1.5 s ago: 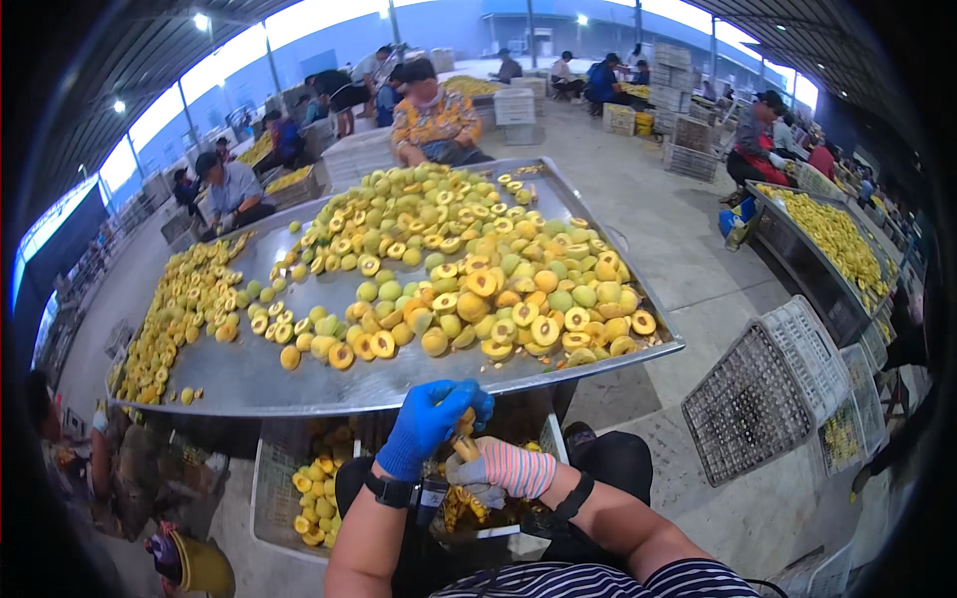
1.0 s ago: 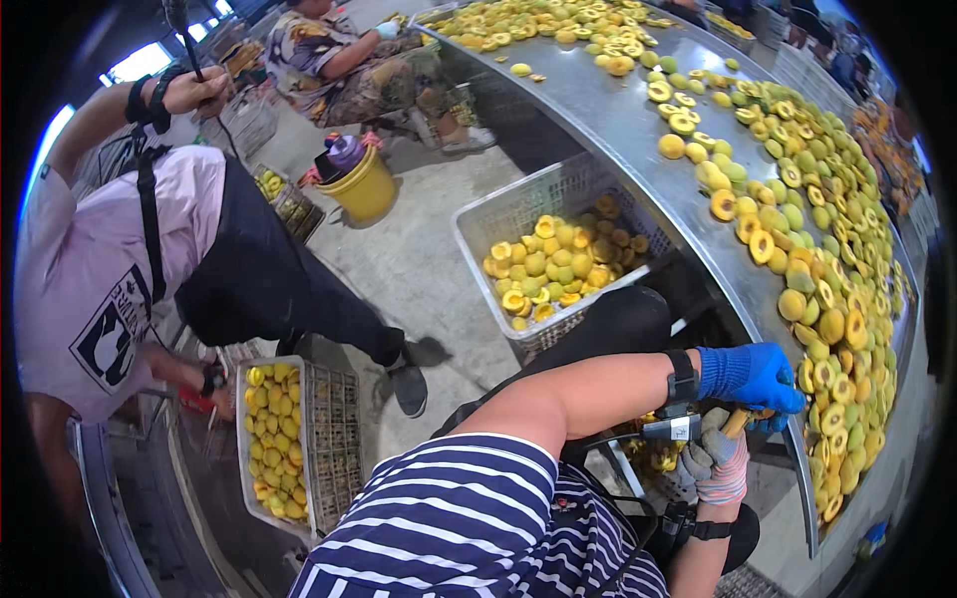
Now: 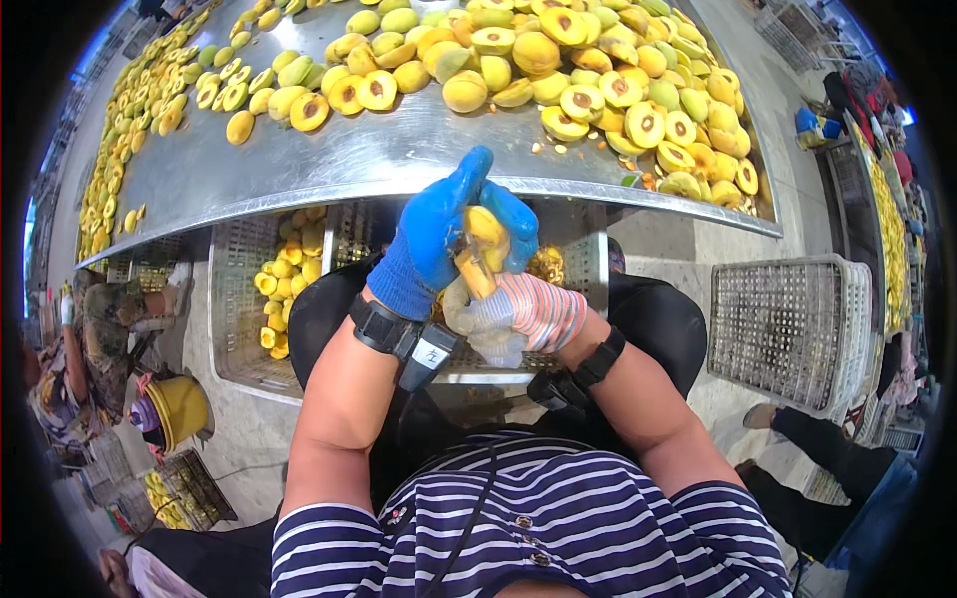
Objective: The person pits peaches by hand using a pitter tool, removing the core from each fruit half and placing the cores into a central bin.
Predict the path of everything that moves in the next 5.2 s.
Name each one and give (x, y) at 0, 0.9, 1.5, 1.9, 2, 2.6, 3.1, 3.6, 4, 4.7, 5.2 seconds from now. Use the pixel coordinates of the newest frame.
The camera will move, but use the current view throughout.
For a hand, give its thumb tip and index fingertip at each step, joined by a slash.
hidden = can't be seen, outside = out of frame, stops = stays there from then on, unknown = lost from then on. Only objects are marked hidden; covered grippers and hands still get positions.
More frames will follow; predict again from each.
wooden-handled pitter tool: (473, 266) (573, 180) (553, 174) (552, 161) (551, 147) (479, 192) (479, 215) (443, 213) (443, 210) (512, 286) (500, 226)
golden peach half: (465, 91) (465, 91) (513, 182) (516, 169) (511, 154) (446, 162) (472, 177) (445, 175) (432, 174) (429, 188) hidden
left hand: (470, 155)/(517, 219) (402, 100)/(378, 87) (520, 176)/(528, 130) (496, 166)/(504, 131) (490, 154)/(491, 123) (394, 109)/(465, 114) (450, 107)/(499, 149) (441, 100)/(487, 133) (412, 113)/(464, 124) (373, 132)/(433, 124) (456, 113)/(438, 84)
right hand: (454, 315)/(460, 318) (545, 229)/(557, 222) (522, 210)/(537, 141) (492, 188)/(506, 159) (506, 161)/(507, 163) (470, 223)/(491, 194) (481, 242)/(487, 218) (436, 260)/(444, 256) (445, 264)/(453, 269) (532, 311)/(539, 289) (516, 257)/(528, 234)

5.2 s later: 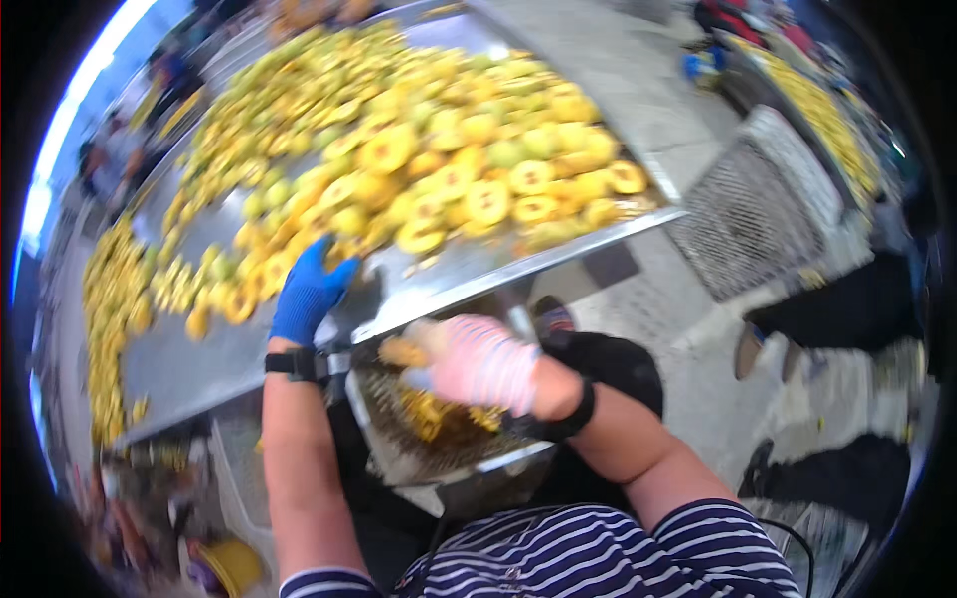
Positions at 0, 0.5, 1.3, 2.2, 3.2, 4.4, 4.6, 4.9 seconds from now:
wooden-handled pitter tool: (399, 353) (412, 275) hidden (398, 347) (390, 366) (404, 402) (443, 388) (434, 354)
yellow peach half: (342, 254) (405, 294) (390, 285) (360, 336) (369, 342) (332, 380) (256, 428) hidden
left hand: (350, 264)/(332, 242) (408, 319)/(377, 255) (349, 302)/(347, 262) (324, 285)/(379, 285) (355, 285)/(395, 307) (279, 335)/(334, 337) (232, 383)/(244, 373) (329, 267)/(311, 255)
right hand: (417, 373)/(428, 348) (385, 310)/(414, 284) (380, 316)/(373, 298) (393, 375)/(402, 355) (383, 410)/(393, 407) (424, 452)/(426, 443) (465, 392)/(470, 374) (449, 381)/(457, 356)

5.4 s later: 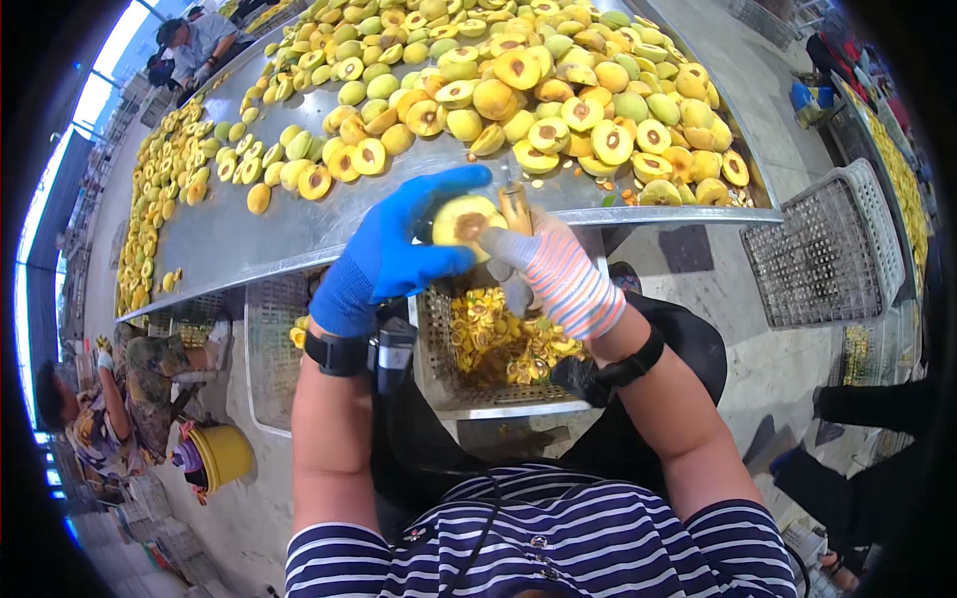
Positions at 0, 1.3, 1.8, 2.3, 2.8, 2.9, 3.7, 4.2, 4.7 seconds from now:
wooden-handled pitter tool: (513, 206) (471, 265) (460, 288) (472, 295) (533, 266) (542, 242) (532, 191) (468, 250) (463, 264)
greenish-yellow peach half: (467, 227) (448, 224) (447, 253) (470, 259) (327, 294) hidden hidden hidden hidden
pale yellow peach half: (465, 126) (465, 126) (465, 126) (465, 126) (465, 126) (465, 126) (476, 222) (440, 238) (438, 242)
left hand: (474, 259)/(478, 183) (414, 185)/(464, 187) (429, 176)/(478, 226) (429, 183)/(490, 219) (298, 248)/(311, 246) (295, 226)/(290, 219) (477, 244)/(484, 174) (382, 195)/(431, 178) (388, 198)/(425, 186)
right hand: (483, 234)/(485, 229) (461, 298)/(473, 281) (447, 336)/(461, 344) (464, 352)/(471, 353) (521, 326)/(529, 315) (517, 308)/(526, 299) (506, 217)/(509, 222) (458, 281)/(479, 254) (464, 287)/(482, 270)

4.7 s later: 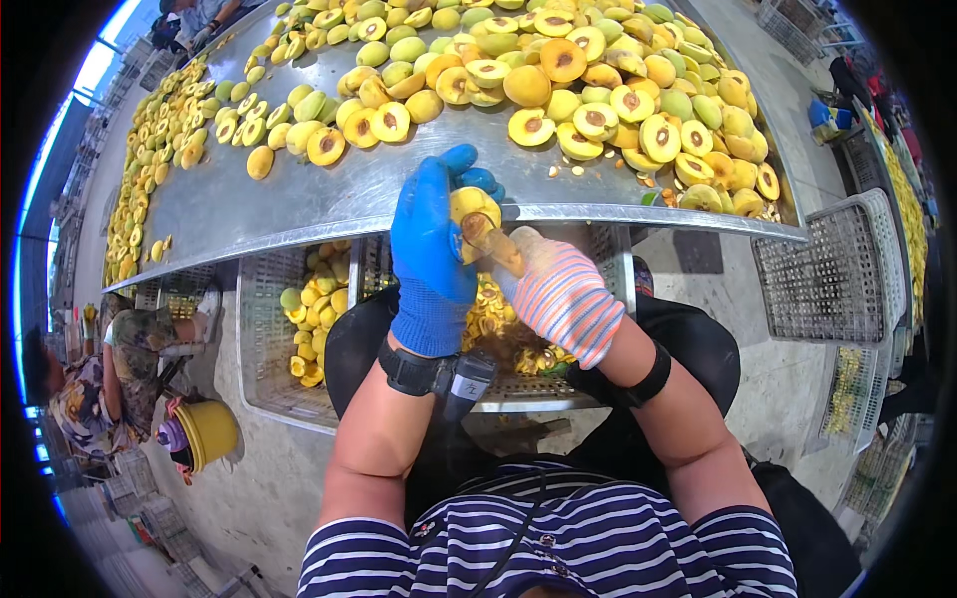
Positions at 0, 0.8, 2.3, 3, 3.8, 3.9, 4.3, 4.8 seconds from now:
wooden-handled pitter tool: (498, 247) (557, 307) (572, 200) (511, 251) (549, 293) (549, 267) (566, 229) (499, 233)
pale yellow peach half: (474, 220) (429, 239) hidden hidden hidden hidden hidden hidden
golden peach half: hidden hidden (516, 188) (501, 214) hidden hidden hidden hidden
yellow peach half: hidden hidden (456, 122) (456, 122) (456, 122) (456, 122) (450, 135) (471, 210)
left hand: (429, 165)/(467, 156) (380, 178)/(435, 166) (518, 199)/(511, 143) (458, 159)/(509, 171) (319, 201)/(320, 186) (368, 150)/(363, 135) (450, 116)/(452, 109) (430, 155)/(486, 155)
right hand: (498, 272)/(516, 254) (573, 322)/(582, 304) (540, 234)/(541, 207) (494, 285)/(504, 260) (566, 322)/(575, 293) (559, 305)/(568, 277) (552, 268)/(566, 245) (492, 268)/(516, 249)

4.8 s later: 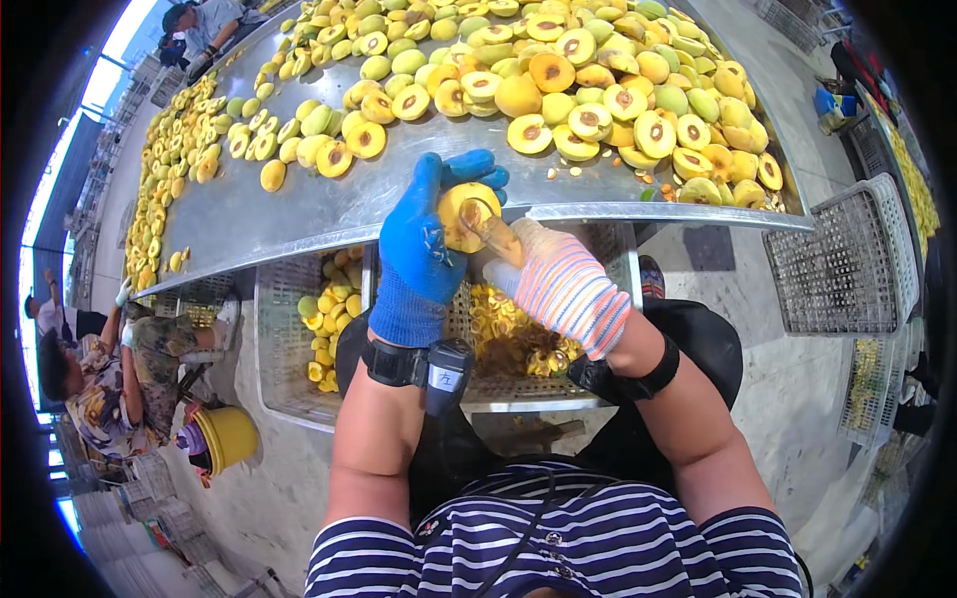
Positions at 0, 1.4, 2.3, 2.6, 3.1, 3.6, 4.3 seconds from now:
wooden-handled pitter tool: (496, 236) (502, 258) (528, 247) (502, 253) (491, 268) (496, 291) (552, 303)
yellow peach half: (468, 215) (480, 239) (500, 222) (489, 219) (490, 232) (501, 261) hidden
left hand: (425, 165)/(479, 162) (441, 172)/(502, 194) (509, 207)/(525, 214) (460, 172)/(503, 178) (478, 165)/(510, 201) (474, 181)/(533, 230) (469, 151)/(456, 129)
right hand: (491, 270)/(514, 251) (531, 261)/(537, 256) (519, 295)/(527, 283) (478, 301)/(494, 307) (471, 318)/(483, 323) (492, 345)/(494, 344) (584, 314)/(586, 299)

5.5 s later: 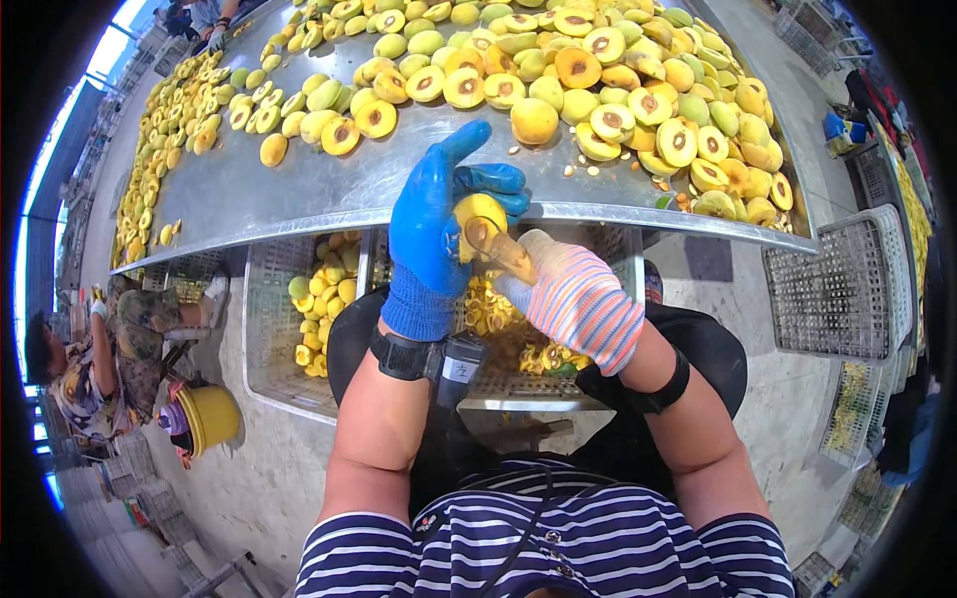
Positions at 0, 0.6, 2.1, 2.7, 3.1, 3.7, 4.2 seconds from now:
wooden-handled pitter tool: (507, 253) (503, 269) (626, 219) (617, 122) (493, 203) (505, 223) (516, 244)
large orange peach half: (534, 121) (534, 121) (524, 124) (482, 160) (446, 183) (480, 192) (523, 201)
left hand: (433, 156)/(480, 135) (459, 164)/(513, 178) (516, 104)/(522, 100) (436, 122)/(500, 119) (404, 140)/(480, 141) (448, 141)/(498, 143) (508, 121)/(550, 173)
right hand: (503, 287)/(527, 263) (482, 316)/(492, 310) (602, 254)/(618, 211) (586, 128)/(606, 125) (492, 230)/(513, 211) (485, 262)/(494, 248) (490, 298)/(500, 298)

